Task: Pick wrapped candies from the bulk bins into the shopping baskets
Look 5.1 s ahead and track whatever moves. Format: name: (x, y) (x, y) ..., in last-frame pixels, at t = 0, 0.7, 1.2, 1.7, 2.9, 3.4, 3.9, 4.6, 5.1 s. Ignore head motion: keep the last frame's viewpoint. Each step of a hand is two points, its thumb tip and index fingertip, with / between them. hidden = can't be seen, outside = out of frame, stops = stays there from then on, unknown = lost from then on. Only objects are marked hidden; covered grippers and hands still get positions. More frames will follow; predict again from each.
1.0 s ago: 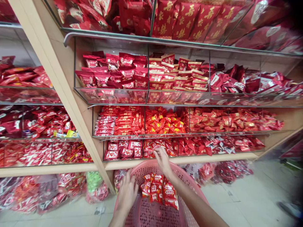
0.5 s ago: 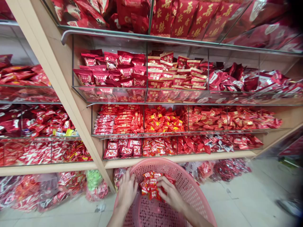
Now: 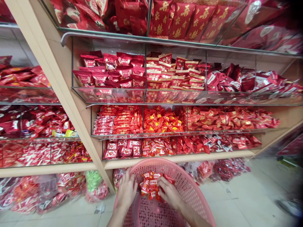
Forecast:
red and white wrapped candy: hidden hidden hidden (158, 146) hidden (151, 172) stops
right hand: (162, 190)/(157, 189) (157, 187)/(157, 184) (158, 143)/(160, 144) (157, 141)/(160, 142) unknown

